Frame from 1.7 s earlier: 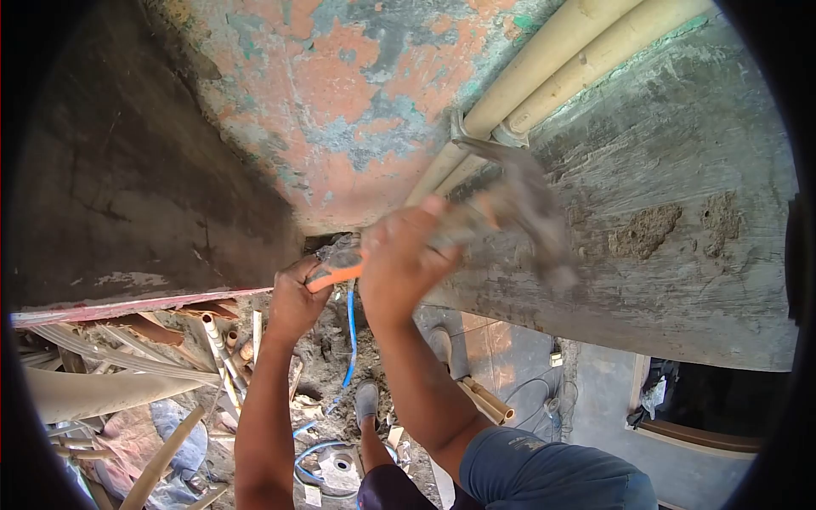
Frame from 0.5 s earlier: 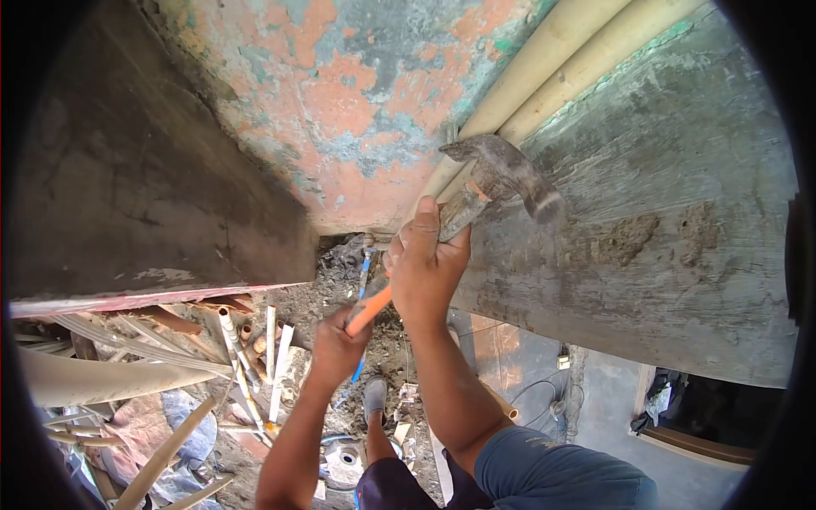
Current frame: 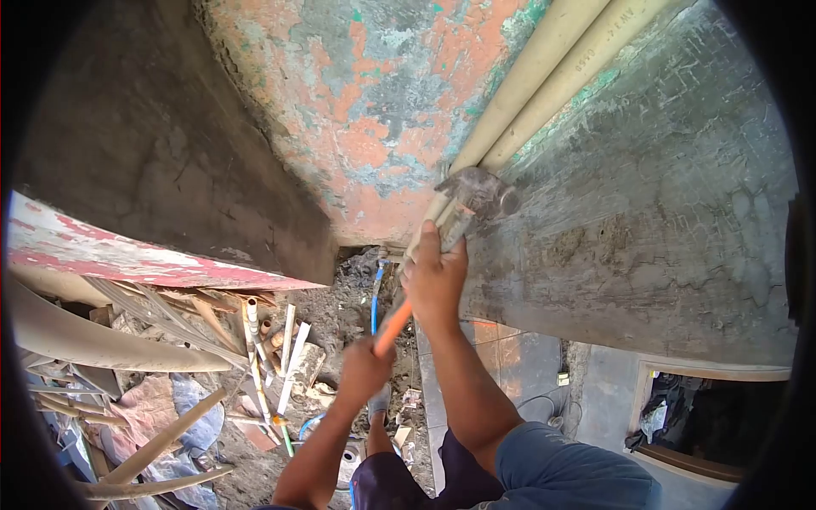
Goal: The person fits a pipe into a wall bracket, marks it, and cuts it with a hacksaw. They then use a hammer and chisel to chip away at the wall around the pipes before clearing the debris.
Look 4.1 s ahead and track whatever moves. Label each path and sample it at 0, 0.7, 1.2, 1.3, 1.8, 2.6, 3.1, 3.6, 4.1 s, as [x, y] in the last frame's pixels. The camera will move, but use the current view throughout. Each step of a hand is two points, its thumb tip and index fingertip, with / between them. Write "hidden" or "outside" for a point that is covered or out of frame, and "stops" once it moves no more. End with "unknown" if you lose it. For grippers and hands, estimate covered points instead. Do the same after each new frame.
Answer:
claw hammer with orange handle: [430, 264] [446, 264] [432, 255] [420, 248] [426, 260] [440, 301] [430, 249] [423, 252] [432, 327]
left hand: [391, 346]/[379, 348] [384, 295]/[380, 288] [380, 281]/[375, 277] [374, 283]/[368, 282] [390, 325]/[382, 322] [415, 349]/[397, 340] [368, 266]/[360, 257] [377, 295]/[368, 291] [437, 371]/[430, 368]
right hand: [426, 228]/[422, 226] [448, 236]/[444, 233] [428, 230]/[423, 235] [416, 217]/[416, 221] [424, 217]/[424, 214] [431, 270]/[435, 271] [442, 223]/[426, 244] [426, 220]/[422, 231] [414, 311]/[422, 301]

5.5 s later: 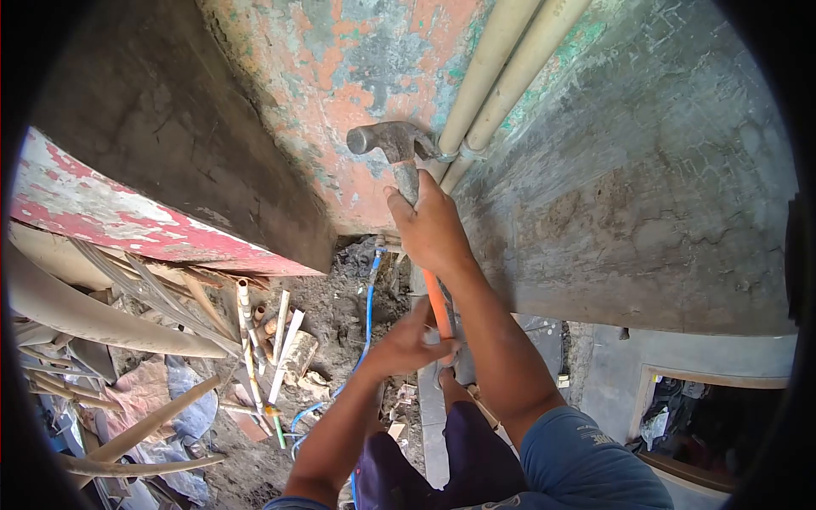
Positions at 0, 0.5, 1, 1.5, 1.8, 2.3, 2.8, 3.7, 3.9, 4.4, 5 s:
claw hammer with orange handle: [423, 249] [425, 259] [413, 252] [401, 247] [398, 247] [404, 254] [397, 250] [392, 258] [395, 248] [331, 402] outside
curved metal pipe clamp: [444, 154] [444, 154] [444, 154] [444, 154] [444, 154] [446, 154] [445, 155] [447, 153] [446, 153] [373, 276] [251, 509]
left hand: [456, 340]/[446, 300] [385, 104]/[304, 38] [397, 74]/[302, 29] [320, 382]/[344, 362] [337, 272]/[366, 270] [435, 225]/[423, 250] [444, 213]/[431, 233] [434, 240]/[418, 253] [435, 244]/[418, 255] [360, 419]/[342, 424] outside
right hand: [386, 191]/[406, 179] [386, 196]/[403, 186] [390, 217]/[392, 223] [391, 296]/[400, 308] [398, 288]/[391, 307] [444, 336]/[424, 351] [418, 341]/[388, 352] [465, 348]/[426, 354] [476, 328]/[446, 343] [463, 416]/[467, 409] outside

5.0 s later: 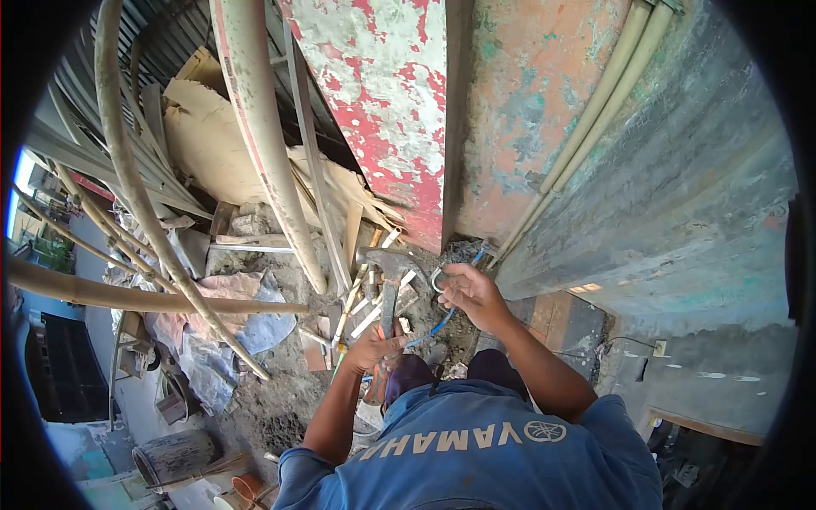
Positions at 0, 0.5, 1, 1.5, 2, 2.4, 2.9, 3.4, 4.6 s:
claw hammer with orange handle: [388, 325] [366, 344] [371, 359] [345, 351] [495, 326] [615, 395] [605, 406] [601, 415] [587, 426]
curved metal pipe clamp: [437, 279] [412, 296] [426, 314] [416, 319] hidden hidden hidden hidden hidden
left hand: [405, 341]/[395, 341] [390, 353]/[382, 358] [397, 373]/[387, 373] [367, 348]/[361, 352] [487, 352]/[484, 324] [555, 184]/[550, 165] [558, 175]/[554, 161] [556, 171]/[546, 159] [555, 173]/[547, 158]
right hand: [445, 290]/[443, 271] [412, 308]/[413, 308] [429, 326]/[423, 329] [407, 334]/[416, 315] [486, 305]/[489, 307] [624, 374]/[624, 380] [609, 387]/[611, 391] [600, 406]/[605, 402] [580, 412]/[587, 411]

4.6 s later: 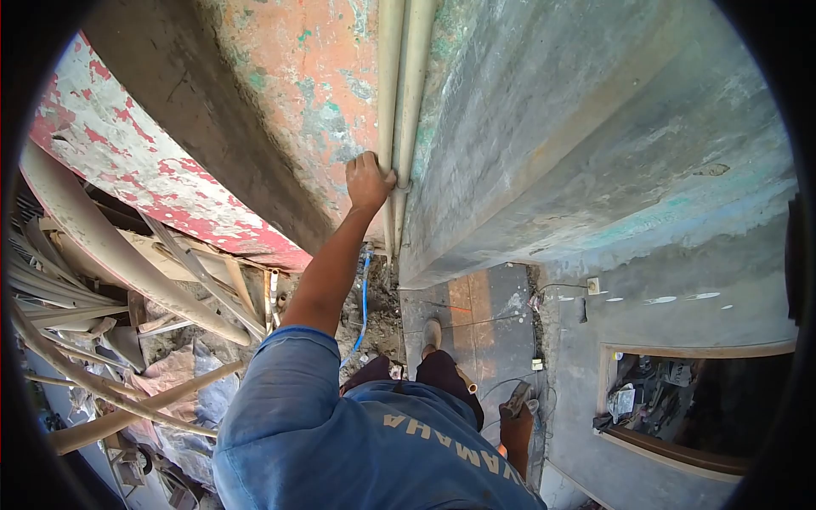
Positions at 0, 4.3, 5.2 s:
claw hammer with orange handle: [514, 421] [477, 349] [463, 350]
left hand: [390, 172]/[376, 159] [402, 161]/[358, 101] [395, 154]/[365, 107]
right hand: [500, 409]/[508, 406] [459, 369]/[467, 355] [446, 341]/[450, 332]

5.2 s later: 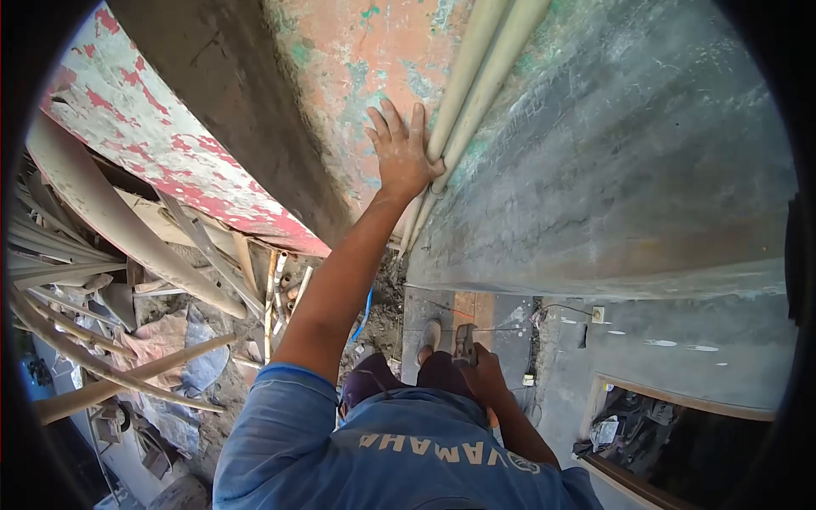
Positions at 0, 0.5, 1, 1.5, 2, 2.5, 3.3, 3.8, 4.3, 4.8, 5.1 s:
claw hammer with orange handle: [474, 372] [444, 366] [436, 335] [402, 323] [393, 317] [408, 311] [459, 322] stops
left hand: [440, 160]/[420, 105] [423, 207]/[404, 158] [407, 238]/[389, 207] [412, 238]/[399, 216] [407, 234]/[398, 218] [408, 232]/[400, 218] [408, 233]/[400, 217] [407, 233]/[399, 218] [407, 234]/[402, 220] [407, 233]/[402, 221] [386, 248]/[381, 239]
right hand: [459, 362]/[464, 353] [425, 347]/[434, 343] [417, 318]/[422, 321] [393, 313]/[395, 311] [383, 307]/[387, 307] [395, 297]/[402, 295] [449, 320]/[453, 313] [449, 319]/[453, 312] [395, 251]/[405, 249] stops

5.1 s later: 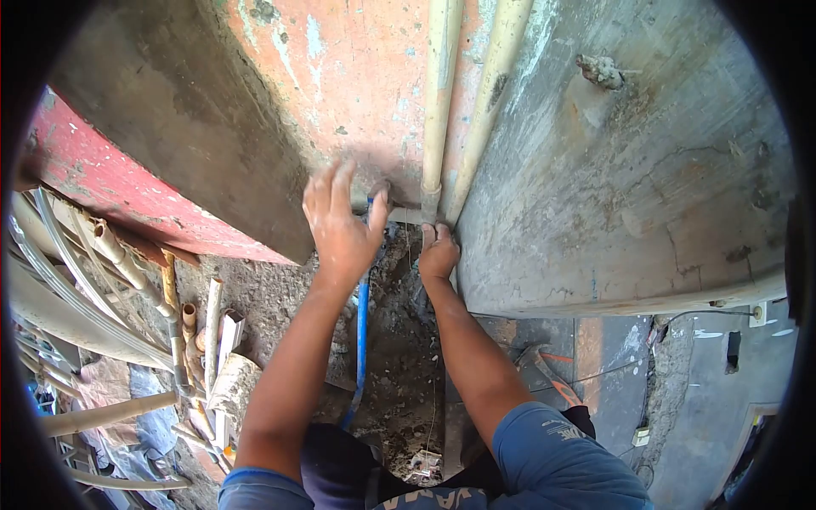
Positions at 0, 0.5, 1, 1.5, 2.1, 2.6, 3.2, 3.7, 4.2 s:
left hand: [386, 199]/[363, 163] [464, 218]/[444, 188] [463, 220]/[445, 190] [452, 217]/[448, 188] [447, 220]/[448, 185] [446, 224]/[447, 188] [463, 251]/[465, 233] [213, 444]/[215, 444] [221, 461]/[221, 460]
right hand: [426, 223]/[434, 228] [425, 233]/[433, 234] [430, 236]/[438, 235] [430, 234]/[439, 230] [423, 240]/[443, 229] [426, 249]/[438, 238] [415, 375]/[405, 353] [449, 393]/[436, 374] [497, 378]/[493, 372]

